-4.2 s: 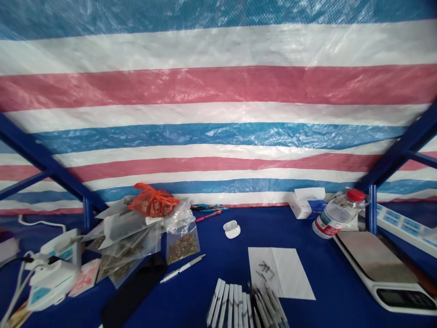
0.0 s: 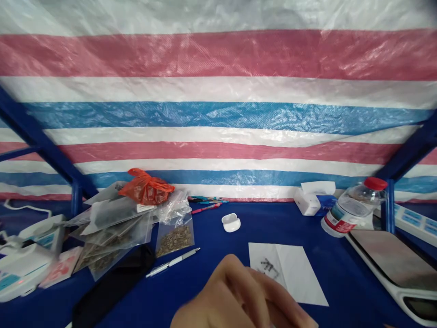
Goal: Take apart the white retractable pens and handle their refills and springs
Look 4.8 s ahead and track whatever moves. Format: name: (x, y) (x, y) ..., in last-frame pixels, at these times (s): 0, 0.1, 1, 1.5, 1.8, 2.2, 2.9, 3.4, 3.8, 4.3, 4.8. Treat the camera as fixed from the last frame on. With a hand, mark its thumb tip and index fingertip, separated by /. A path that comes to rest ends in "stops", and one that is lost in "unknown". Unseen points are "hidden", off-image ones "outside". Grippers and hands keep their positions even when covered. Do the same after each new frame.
white pen upper barrel: hidden (209, 293) (209, 293) (209, 293) (209, 297) (204, 277) (220, 253) (235, 253) (246, 260) stops
black pen refill: hidden hidden hidden hidden hidden hidden hidden (263, 261) (264, 272) (264, 267) (264, 265)

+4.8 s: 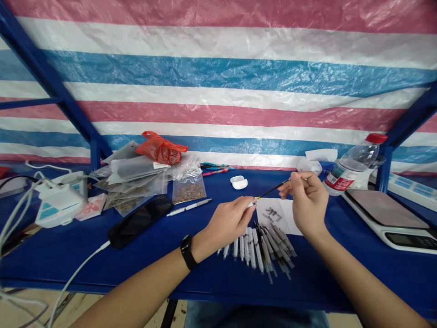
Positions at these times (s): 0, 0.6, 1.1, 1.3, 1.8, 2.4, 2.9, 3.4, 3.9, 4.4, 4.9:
white pen upper barrel: (250, 206) (248, 203) (248, 201) (248, 203) (249, 205) (250, 207) (249, 206) (249, 204) (249, 207) (258, 227) (259, 227)
black pen refill: (274, 190) (262, 193) (260, 192) (260, 193) (262, 195) (264, 198) (261, 198) (260, 195) (261, 196) (273, 214) (272, 213)
grey pen grip barrel: hidden hidden hidden hidden hidden (287, 184) (286, 181) (280, 201) (281, 202) (298, 189) (298, 195)
small metal pen spring: hidden hidden hidden hidden hidden hidden hidden hidden hidden (284, 190) (281, 198)
left hand: (253, 207)/(256, 204) (252, 204)/(254, 203) (251, 203)/(254, 202) (251, 203)/(253, 203) (252, 206)/(254, 205) (254, 210)/(256, 210) (252, 208)/(256, 209) (252, 207)/(255, 206) (252, 209)/(256, 208) (268, 228)/(267, 230) (268, 227)/(263, 232)
right hand: (291, 172)/(290, 182) (272, 181)/(271, 188) (284, 232)/(291, 241) (280, 226)/(285, 235) (283, 233)/(285, 233) (287, 187)/(280, 185) (285, 180)/(286, 185) (272, 202)/(275, 206) (273, 203)/(279, 209) (283, 184)/(285, 194) (283, 188)/(282, 198)

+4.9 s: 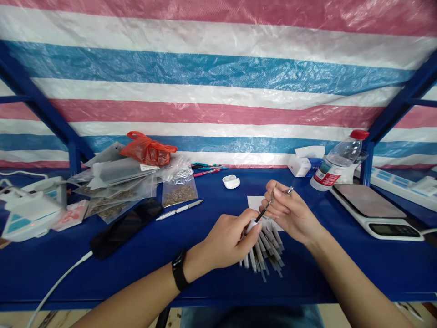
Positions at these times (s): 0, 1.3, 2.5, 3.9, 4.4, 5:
white pen upper barrel: (251, 226) (249, 221) (249, 224) (241, 204) (240, 205) (242, 208)
grey pen grip barrel: (287, 192) (281, 193) (279, 196) (250, 199) (252, 199) (254, 202)
left hand: (260, 226)/(254, 232) (258, 222)/(256, 225) (257, 224)/(256, 230) (242, 206)/(239, 209) (244, 207)/(241, 210) (245, 208)/(243, 210)
right hand: (272, 186)/(272, 196) (269, 190)/(266, 195) (278, 181)/(265, 194) (257, 190)/(254, 195) (259, 189)/(258, 196) (261, 185)/(264, 204)

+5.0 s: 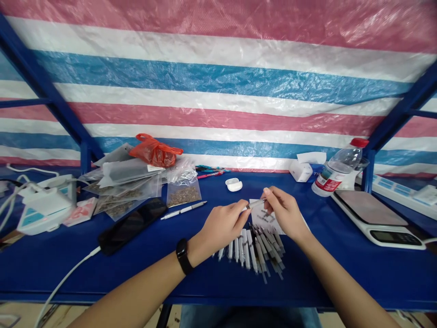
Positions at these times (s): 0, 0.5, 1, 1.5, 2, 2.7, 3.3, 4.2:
right hand: (264, 188)/(266, 207) (260, 192)/(275, 210) (258, 193)/(269, 210) (255, 196)/(257, 203) (255, 190)/(265, 218) (256, 192)/(268, 214) (254, 195)/(261, 208) (254, 195)/(265, 212)

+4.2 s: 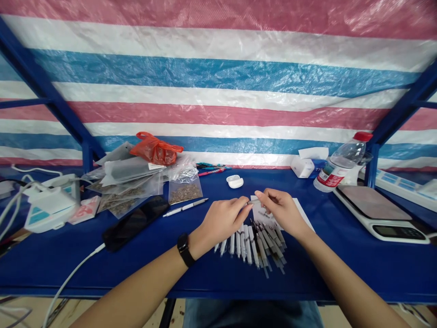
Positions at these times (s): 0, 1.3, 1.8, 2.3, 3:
left hand: (251, 206)/(246, 209) (200, 206)/(196, 207) (216, 203)/(209, 203) (221, 186)/(214, 196) (215, 180)/(210, 192)

